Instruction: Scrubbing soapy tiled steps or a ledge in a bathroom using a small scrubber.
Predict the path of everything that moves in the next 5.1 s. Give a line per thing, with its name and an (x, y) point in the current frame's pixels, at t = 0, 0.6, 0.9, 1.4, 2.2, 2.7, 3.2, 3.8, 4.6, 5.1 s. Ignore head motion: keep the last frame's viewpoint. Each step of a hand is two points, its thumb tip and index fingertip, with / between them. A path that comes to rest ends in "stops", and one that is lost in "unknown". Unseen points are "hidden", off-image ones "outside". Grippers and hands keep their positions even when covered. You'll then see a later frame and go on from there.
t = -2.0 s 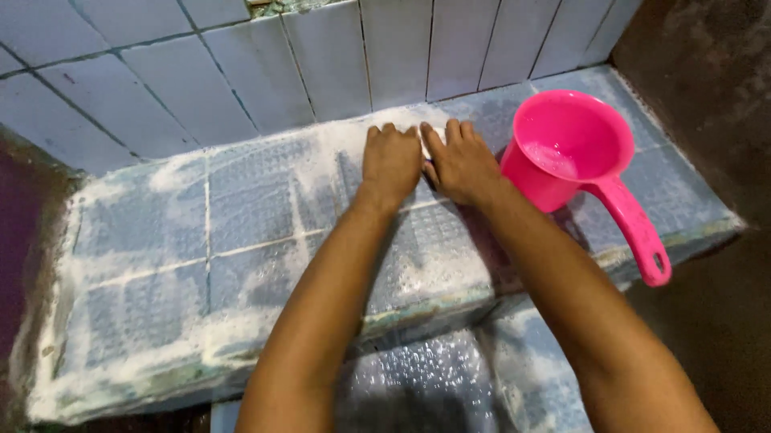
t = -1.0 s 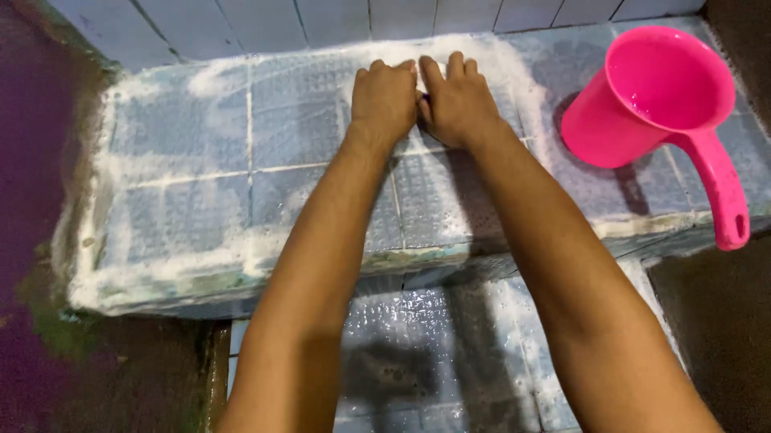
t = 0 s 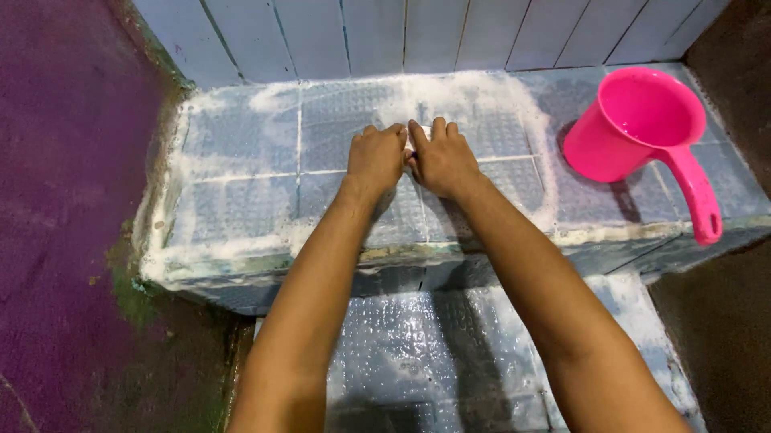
small white scrub brush with purple trim: (411, 140) (407, 193) (391, 143) (387, 214) (395, 221) (397, 117) (399, 219) (330, 164) (281, 139) (270, 234)
left hand: (406, 154)/(404, 137) (400, 210)/(395, 191) (387, 159)/(384, 141) (372, 227)/(375, 213) (388, 235)/(385, 228) (394, 130)/(387, 119) (396, 245)/(387, 221) (330, 182)/(320, 177) (280, 153)/(273, 139) (272, 257)/(259, 235)
right hand: (410, 160)/(414, 122) (405, 215)/(402, 178) (392, 162)/(393, 127) (387, 236)/(382, 199) (398, 242)/(390, 205) (395, 133)/(399, 103) (403, 242)/(394, 204) (335, 188)/(333, 153) (287, 156)/(282, 123) (279, 259)/(270, 221)

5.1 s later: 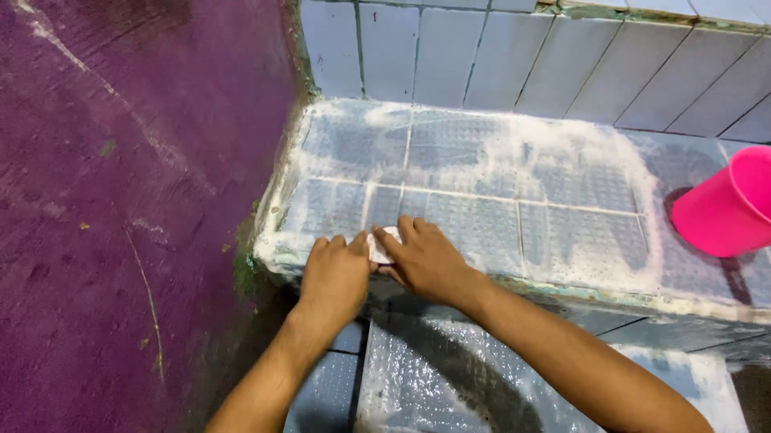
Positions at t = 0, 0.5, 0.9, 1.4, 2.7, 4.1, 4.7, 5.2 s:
small white scrub brush with purple trim: (377, 247) (361, 175) (374, 241) (339, 262) (431, 205) (544, 256) (536, 178) (588, 247)
left hand: (374, 268)/(366, 245) (360, 189)/(350, 180) (366, 261)/(359, 238) (335, 302)/(326, 272) (407, 239)/(420, 201) (528, 269)/(536, 247) (508, 199)/(529, 168) (566, 256)/(582, 237)
right hand: (382, 272)/(380, 233) (365, 191)/(366, 157) (379, 262)/(376, 222) (348, 279)/(330, 260) (428, 225)/(435, 186) (538, 280)/(540, 240) (528, 195)/(543, 163) (581, 270)/(588, 237)

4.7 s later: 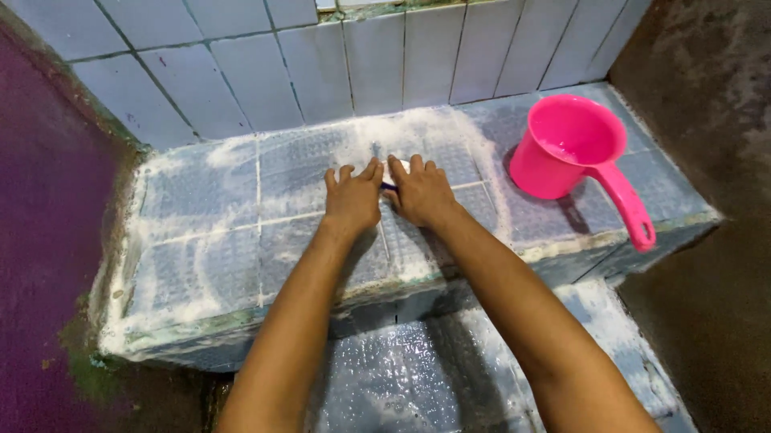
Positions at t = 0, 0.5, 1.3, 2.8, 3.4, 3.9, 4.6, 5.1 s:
small white scrub brush with purple trim: (388, 174) (441, 227) (441, 232) (464, 199) (465, 237) (432, 196) (469, 252) (503, 187)
left hand: (367, 202)/(380, 166) (420, 243)/(432, 220) (423, 243)/(434, 221) (446, 217)/(456, 188) (455, 259)/(456, 229) (415, 219)/(422, 190) (447, 281)/(457, 247) (482, 207)/(495, 177)
right hand: (387, 192)/(391, 158) (443, 250)/(443, 217) (445, 254)/(439, 214) (463, 216)/(469, 181) (467, 259)/(466, 218) (437, 215)/(437, 181) (470, 274)/(469, 233) (501, 206)/(512, 171)

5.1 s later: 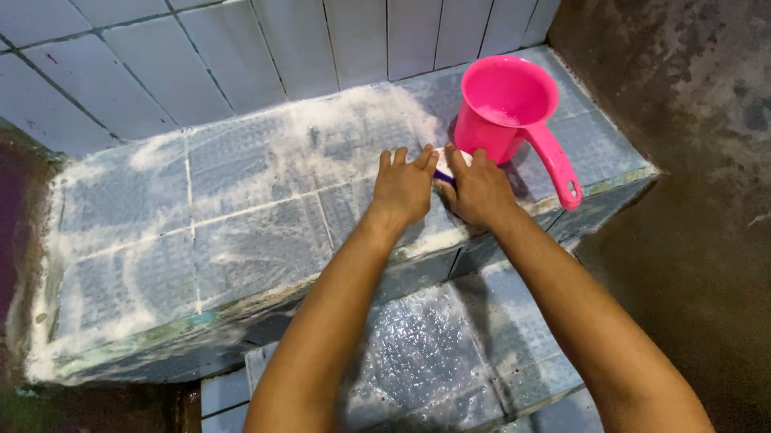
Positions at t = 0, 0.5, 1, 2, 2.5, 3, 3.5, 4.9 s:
small white scrub brush with purple trim: (442, 165) (412, 218) (376, 179) (347, 211) (314, 180) (318, 251) (293, 174) (310, 258)
left hand: (423, 187)/(434, 155) (391, 242)/(401, 213) (354, 203)/(363, 175) (343, 217)/(331, 215) (304, 181)/(306, 184) (312, 258)/(308, 255) (289, 174)/(288, 172) (322, 277)/(300, 256)
right hand: (441, 184)/(449, 147) (417, 239)/(408, 202) (381, 199)/(376, 163) (340, 228)/(353, 202) (304, 190)/(323, 169) (314, 274)/(329, 241) (287, 189)/(303, 162) (312, 280)/(321, 250)

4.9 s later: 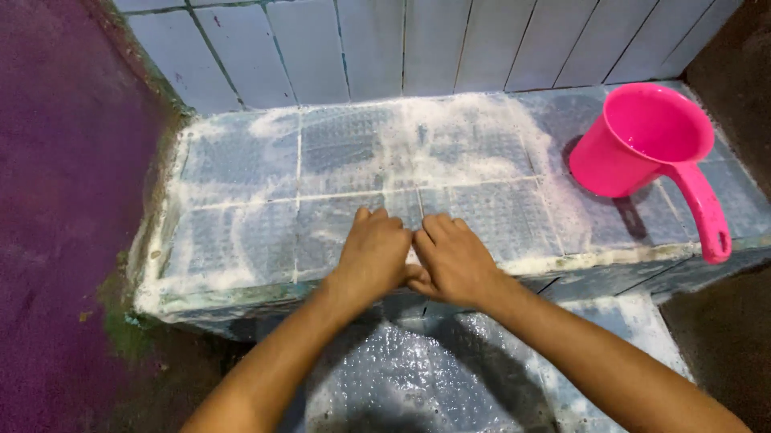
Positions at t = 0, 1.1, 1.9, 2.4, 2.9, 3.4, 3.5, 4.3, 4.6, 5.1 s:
small white scrub brush with purple trim: (412, 254) (406, 258) (460, 275) (222, 299) (371, 278) (441, 232) (440, 218) (476, 179) (491, 153) (477, 116)
left hand: (422, 275)/(402, 249) (407, 271)/(393, 247) (454, 286)/(445, 266) (220, 293)/(212, 294) (362, 281)/(354, 282) (442, 246)/(430, 224) (444, 233)/(426, 210) (471, 193)/(457, 176) (483, 167)/(469, 157) (469, 126)/(462, 118)
right hand: (409, 275)/(423, 248) (406, 283)/(416, 251) (440, 293)/(464, 266) (229, 311)/(231, 290) (365, 295)/(381, 279) (432, 256)/(435, 214) (434, 239)/(436, 196) (489, 204)/(488, 164) (498, 173)/(499, 141) (476, 127)/(483, 100)

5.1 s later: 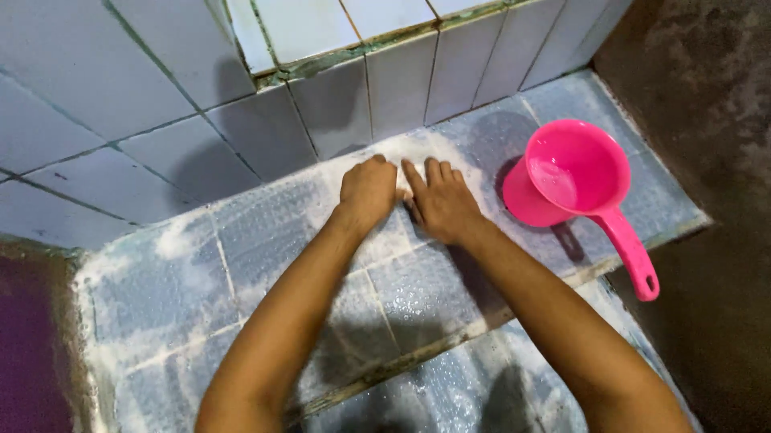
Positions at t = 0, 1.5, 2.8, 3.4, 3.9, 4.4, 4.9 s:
small white scrub brush with purple trim: (402, 179) (415, 185) (398, 247) (350, 182) (412, 253) (400, 159) (431, 265)
left hand: (397, 190)/(388, 179) (398, 191)/(396, 189) (389, 259)/(382, 250) (336, 177)/(337, 183) (404, 270)/(396, 251) (394, 168)/(386, 161) (422, 286)/(412, 256)
right hand: (405, 198)/(405, 163) (413, 209)/(410, 175) (406, 265)/(394, 238) (352, 194)/(347, 157) (419, 275)/(407, 239) (402, 177)/(398, 140) (436, 290)/(421, 250)

